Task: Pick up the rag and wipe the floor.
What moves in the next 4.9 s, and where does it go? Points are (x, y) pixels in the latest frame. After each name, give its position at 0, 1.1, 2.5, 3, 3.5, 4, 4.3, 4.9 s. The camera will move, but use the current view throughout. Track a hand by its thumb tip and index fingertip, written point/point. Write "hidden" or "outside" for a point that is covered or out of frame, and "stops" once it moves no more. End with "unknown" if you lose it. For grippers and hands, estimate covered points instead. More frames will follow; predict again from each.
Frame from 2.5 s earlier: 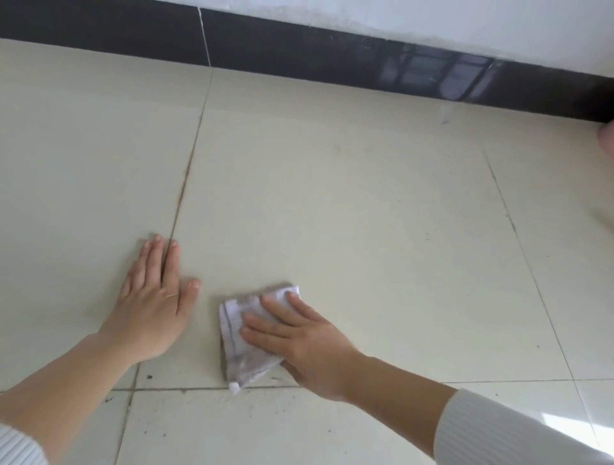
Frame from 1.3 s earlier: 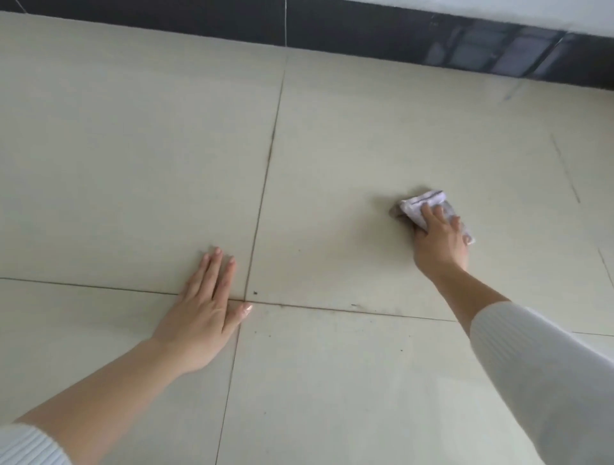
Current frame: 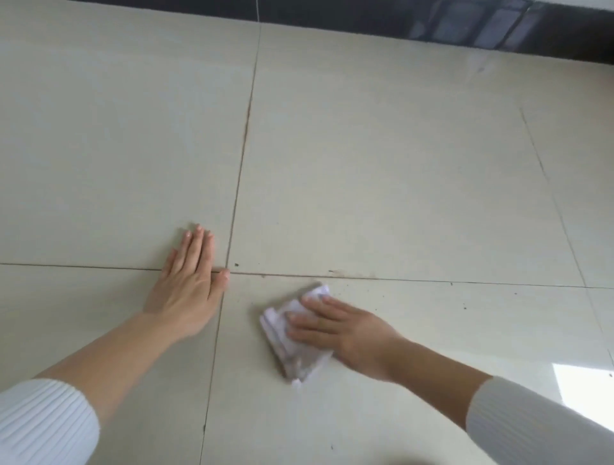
pale lilac striped rag: (296, 333) (468, 302) (334, 149) (277, 148) (205, 176) (247, 115) (266, 68) (256, 56)
left hand: (225, 265)/(205, 230) (268, 287)/(250, 244) (167, 244)/(169, 215) (144, 175)/(125, 153) (144, 177)/(128, 158) (148, 175)/(131, 156) (142, 160)/(131, 137) (143, 160)/(133, 139)
right hand: (327, 338)/(293, 327) (467, 327)/(459, 287) (328, 163)/(325, 140) (282, 162)/(273, 143) (209, 192)/(194, 166) (252, 131)/(243, 107) (268, 81)/(263, 64) (256, 68)/(253, 50)

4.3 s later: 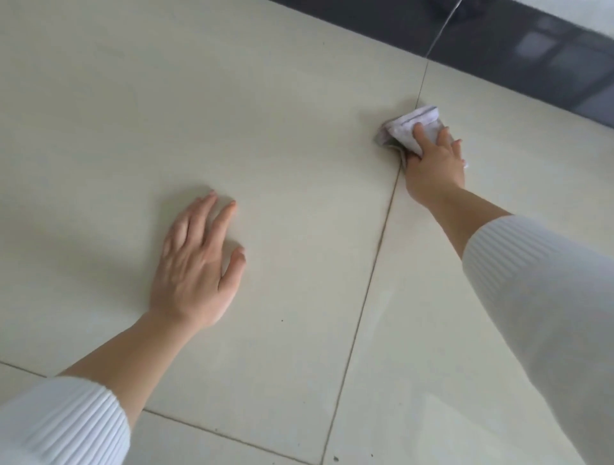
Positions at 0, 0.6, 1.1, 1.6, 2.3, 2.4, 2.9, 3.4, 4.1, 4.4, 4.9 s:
pale lilac striped rag: (418, 135) (411, 115) (235, 136) (320, 145) (259, 206) (170, 243) (269, 175) (101, 300) (87, 336) (275, 461) outside
left hand: (236, 249)/(227, 206) (238, 250)/(229, 207) (237, 249)/(229, 205) (235, 246)/(229, 205) (88, 237)/(86, 189) (67, 226)/(82, 187) (45, 225)/(63, 187) (39, 224)/(65, 190) (32, 283)/(47, 222) (3, 395)/(45, 336) outside/(12, 362)
right hand: (416, 155)/(414, 125) (406, 132)/(407, 103) (250, 146)/(228, 122) (333, 173)/(322, 135) (264, 236)/(257, 197) (178, 273)/(174, 240) (258, 200)/(271, 163) (107, 342)/(105, 283) (84, 379)/(83, 320) outside/(280, 441) outside

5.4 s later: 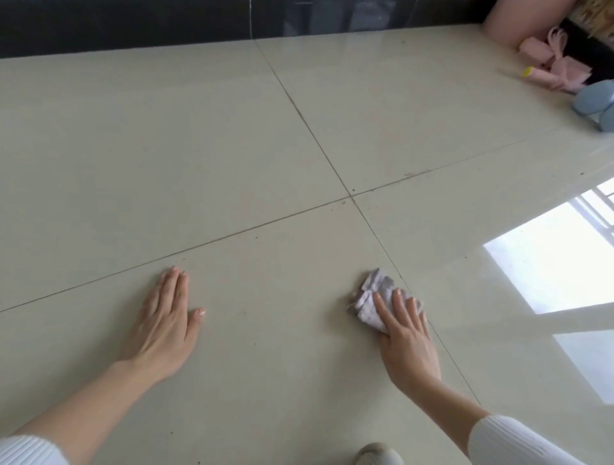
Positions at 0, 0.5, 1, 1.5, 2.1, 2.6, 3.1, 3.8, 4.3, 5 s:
pale lilac striped rag: (385, 304) (281, 335) (180, 312) (259, 223) (195, 247) (84, 263) (157, 145) (160, 128) (10, 180) outside
left hand: (198, 307)/(176, 276) (185, 311)/(161, 276) (67, 387)/(30, 349) (93, 335)/(51, 307) (40, 314)/(12, 288) (2, 276)/outside outside outside outside outside
right hand: (386, 330)/(376, 290) (300, 355)/(272, 328) (193, 328)/(165, 310) (262, 239)/(261, 209) (201, 260)/(203, 243) (88, 276)/(91, 254) (151, 150)/(161, 137) (159, 132)/(162, 120) (23, 180)/(15, 179) outside

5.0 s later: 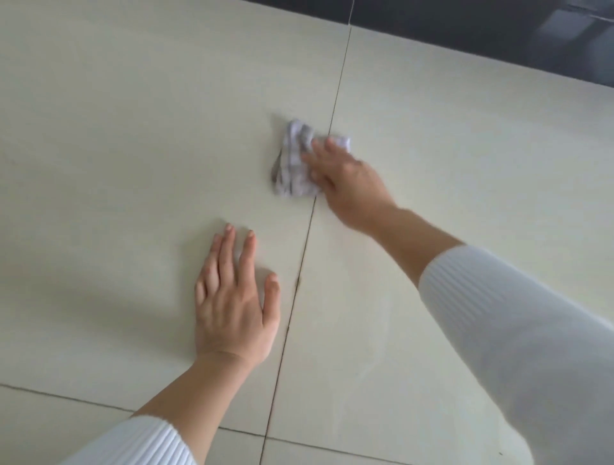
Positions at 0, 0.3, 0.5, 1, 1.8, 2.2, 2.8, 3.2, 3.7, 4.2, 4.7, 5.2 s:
pale lilac striped rag: (306, 160) (457, 214) (414, 240) (420, 452) outside outside outside outside outside outside outside outside
left hand: (268, 275)/(245, 236) (266, 275)/(244, 235) (266, 275)/(245, 234) (276, 272)/(248, 230) outside/(265, 448) outside outside outside outside outside outside outside
right hand: (317, 171)/(302, 146) (466, 237)/(458, 208) (417, 261)/(414, 228) outside/(425, 443) outside outside outside outside outside outside outside/(238, 459) outside

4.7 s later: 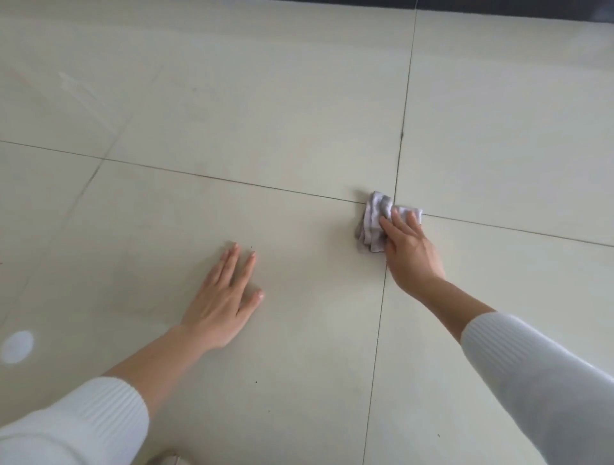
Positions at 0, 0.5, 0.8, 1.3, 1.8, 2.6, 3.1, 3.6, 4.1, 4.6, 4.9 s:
pale lilac striped rag: (385, 222) (316, 272) (297, 221) (316, 202) (225, 310) (235, 218) (344, 120) (347, 128) (264, 136) (384, 58) (284, 86)
left hand: (262, 291)/(248, 249) (220, 267)/(215, 238) (210, 265)/(207, 236) (191, 260)/(193, 234) (193, 207)/(188, 189) (218, 162)/(214, 150) (220, 162)/(214, 148) (234, 125)/(228, 113) stops
right hand: (392, 237)/(379, 214) (343, 278)/(318, 260) (311, 230)/(292, 206) (335, 215)/(313, 184) (252, 306)/(227, 305) (253, 225)/(234, 222) (351, 133)/(342, 106) (369, 141)/(346, 118) (278, 141)/(259, 136) (383, 65)/(388, 54) (286, 92)/(276, 82)

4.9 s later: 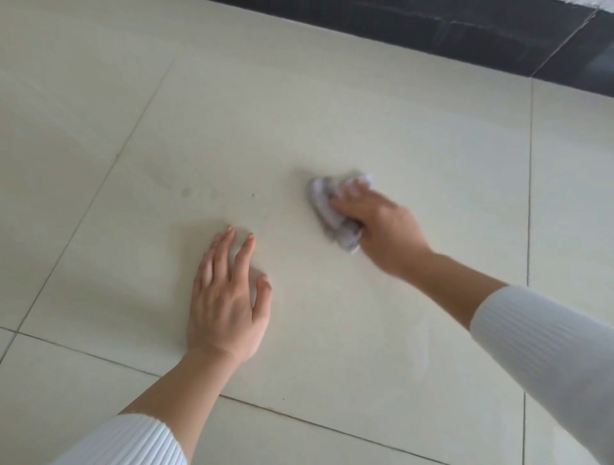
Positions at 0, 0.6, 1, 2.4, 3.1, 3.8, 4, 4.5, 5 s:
pale lilac striped rag: (341, 209) (378, 133) (329, 185) (191, 255) (116, 394) (171, 403) outside outside outside
left hand: (259, 276)/(246, 239) (259, 276)/(246, 238) (259, 278)/(247, 240) (99, 263)/(102, 227) (113, 274)/(107, 231) (74, 336)/(76, 287) (62, 405)/(80, 342) outside/(17, 403) outside/(11, 412)
right hand: (344, 222)/(326, 198) (382, 145)/(375, 117) (343, 193)/(324, 170) (227, 266)/(195, 241) (139, 446)/(128, 377) (179, 438)/(175, 381) outside outside outside

